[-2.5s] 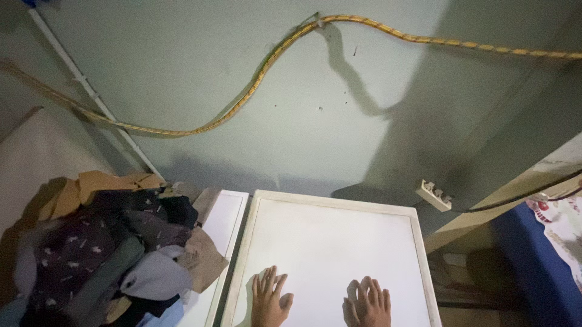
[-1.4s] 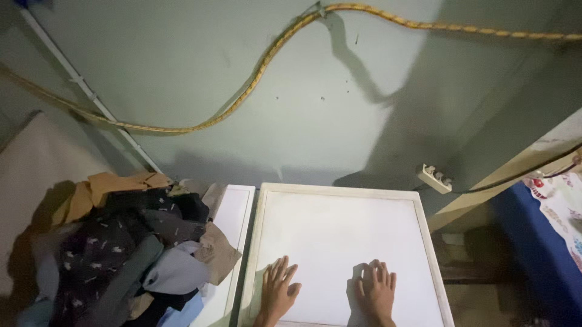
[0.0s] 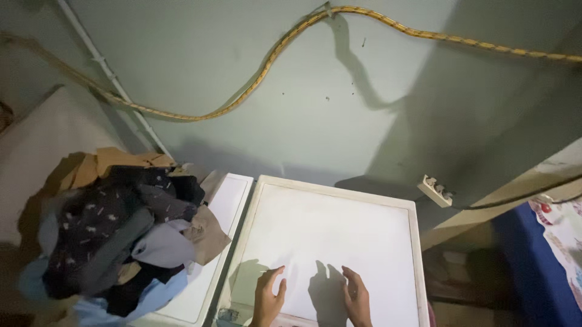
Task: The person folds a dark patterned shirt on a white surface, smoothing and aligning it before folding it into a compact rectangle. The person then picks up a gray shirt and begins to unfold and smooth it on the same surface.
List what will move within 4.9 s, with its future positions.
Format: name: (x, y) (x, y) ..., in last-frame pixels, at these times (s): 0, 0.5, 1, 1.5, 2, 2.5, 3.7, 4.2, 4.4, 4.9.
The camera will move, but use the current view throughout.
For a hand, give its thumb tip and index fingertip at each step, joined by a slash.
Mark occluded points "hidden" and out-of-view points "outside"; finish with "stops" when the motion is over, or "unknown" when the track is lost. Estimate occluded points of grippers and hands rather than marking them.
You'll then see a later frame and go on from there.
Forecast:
dark patterned shorts with gray waistband: (105, 223) (105, 223) (105, 223) (105, 223) (105, 223) (126, 213) (245, 228) (296, 247) (307, 258) (306, 264)
left hand: (284, 281)/(282, 267) (300, 292)/(296, 277) (292, 288)/(288, 274) (216, 296)/(208, 281) (129, 273)/(111, 259) (122, 261)/(94, 240) (231, 245)/(223, 216) (299, 256)/(295, 219) (317, 253)/(321, 243) (308, 264)/(310, 265)
right hand: (344, 284)/(344, 268) (350, 284)/(349, 272) (341, 280)/(338, 267) (269, 274)/(267, 257) (198, 244)/(196, 227) (144, 237)/(143, 205) (265, 224)/(261, 215) (321, 239)/(320, 233) (332, 244)/(339, 233) (313, 229)/(322, 226)

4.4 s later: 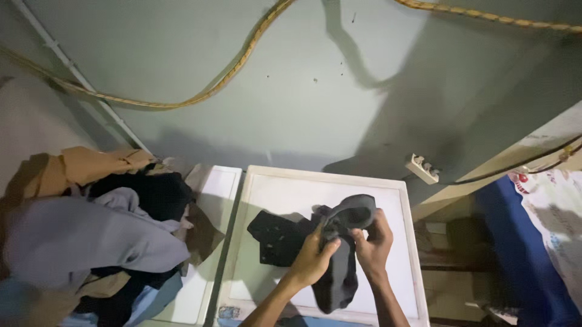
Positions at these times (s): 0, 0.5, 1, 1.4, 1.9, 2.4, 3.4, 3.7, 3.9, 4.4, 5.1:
dark patterned shorts with gray waistband: (323, 245) (318, 250) (310, 249) (305, 245) (301, 244) (299, 242) (300, 239) (302, 240) (302, 242) (300, 245) (301, 252)
left hand: (338, 241)/(339, 230) (324, 252)/(324, 252) (304, 256)/(297, 244) (285, 261)/(264, 244) (272, 257)/(250, 233) (256, 261)/(248, 234) (268, 255)/(256, 236) (281, 264)/(265, 246) (280, 264)/(265, 247) (271, 263)/(261, 245) (262, 261)/(248, 241)
right hand: (353, 231)/(357, 219) (329, 216)/(338, 213) (295, 196)/(301, 196) (278, 178)/(286, 178) (269, 194)/(270, 184) (313, 247)/(323, 224) (325, 266)/(334, 262) (315, 283)/(323, 273) (319, 275)/(323, 275) (307, 263)/(293, 270) (364, 291)/(365, 285)

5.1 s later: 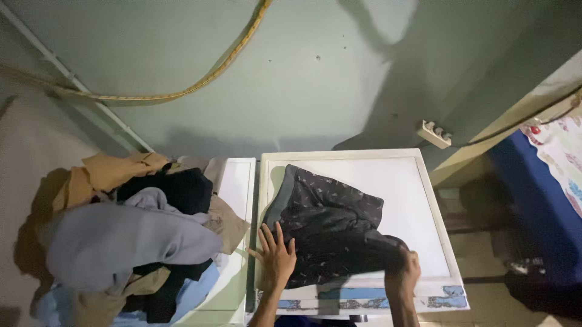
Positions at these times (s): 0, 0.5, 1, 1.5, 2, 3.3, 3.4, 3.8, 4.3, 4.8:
dark patterned shorts with gray waistband: (327, 229) (331, 235) (334, 238) (337, 241) (335, 237) (340, 224) (340, 219) (338, 220) (339, 227) (336, 228)
left hand: (292, 241)/(276, 224) (314, 243)/(305, 221) (313, 243)/(307, 229) (336, 220)/(321, 195) (339, 220)/(322, 194) (318, 199)/(313, 187) (323, 208)/(316, 193) (318, 237)/(305, 219) (313, 245)/(301, 227) (317, 251)/(304, 229)
right hand: (396, 256)/(396, 250) (382, 251)/(395, 243) (395, 237)/(409, 240) (363, 203)/(362, 204) (349, 215)/(344, 194) (384, 188)/(389, 171) (384, 201)/(386, 191) (398, 233)/(402, 230) (409, 231)/(411, 225) (378, 249)/(386, 229)

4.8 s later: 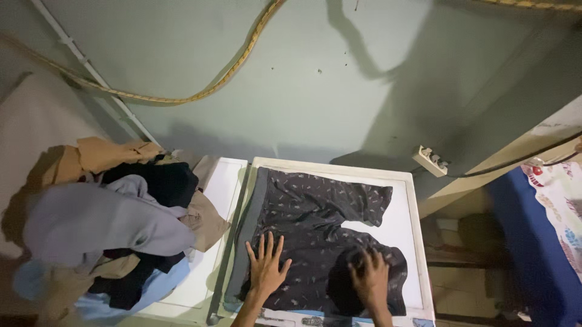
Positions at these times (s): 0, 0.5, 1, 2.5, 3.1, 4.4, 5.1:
left hand: (290, 259)/(281, 235) (288, 262)/(277, 235) (278, 277)/(273, 251) (280, 276)/(275, 250) (281, 278)/(274, 251) (281, 280)/(279, 255) (280, 279)/(279, 255)
right hand: (352, 266)/(364, 247) (347, 267)/(361, 248) (339, 275)/(354, 253) stops

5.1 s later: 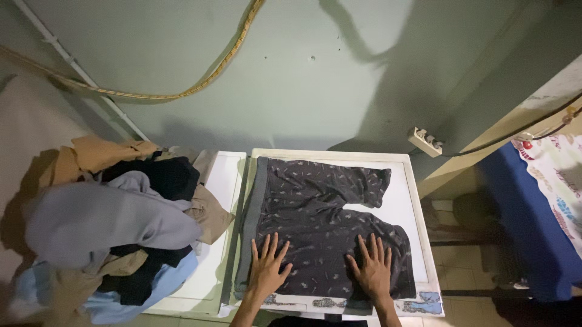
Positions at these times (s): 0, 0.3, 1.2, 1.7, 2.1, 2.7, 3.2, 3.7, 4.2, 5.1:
dark patterned shorts with gray waistband: (320, 227) (320, 227) (320, 227) (323, 226) (322, 226) (323, 218) (321, 215) (318, 222) (325, 211) (323, 198)
left hand: (291, 265)/(287, 242) (291, 265)/(288, 242) (292, 265)/(287, 243) (313, 300)/(314, 280) (315, 273)/(312, 265) (279, 276)/(287, 261) (270, 265)/(268, 254) (263, 262)/(256, 253) (266, 223)/(264, 210) (282, 165)/(283, 151)
right hand: (349, 257)/(361, 236) (349, 257)/(361, 235) (349, 258)/(362, 237) (351, 264)/(359, 252) (337, 294)/(338, 267) (382, 273)/(381, 258) (396, 265)/(393, 256) (402, 277)/(397, 263) (419, 233)/(416, 221) (392, 180)/(394, 179)

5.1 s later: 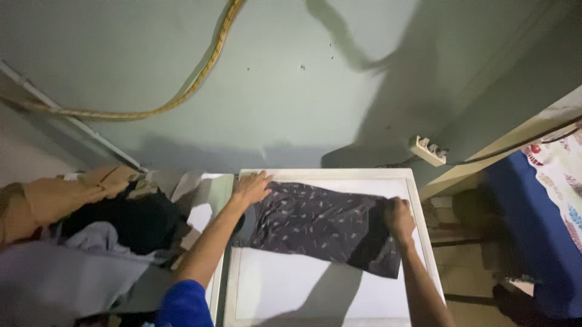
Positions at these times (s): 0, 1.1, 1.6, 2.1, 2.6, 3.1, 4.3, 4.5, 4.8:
dark patterned shorts with gray waistband: (316, 225) (319, 236) (321, 250) (321, 260) (324, 260) (327, 258) (334, 257) (340, 257) (343, 255)
left hand: (270, 191)/(270, 175) (306, 223)/(304, 201) (302, 244)/(294, 215) (294, 246)/(286, 217) (316, 257)/(309, 233) (318, 255)/(312, 231) (372, 248)/(363, 225) (371, 251)/(367, 230) (310, 255)/(302, 236)
right hand: (390, 203)/(392, 201) (337, 216)/(347, 196) (341, 236)/(349, 215) (354, 251)/(360, 231) (355, 254)/(362, 232) (364, 254)/(367, 232) (372, 232)/(377, 209) (380, 231)/(384, 210) (380, 230)/(384, 209)

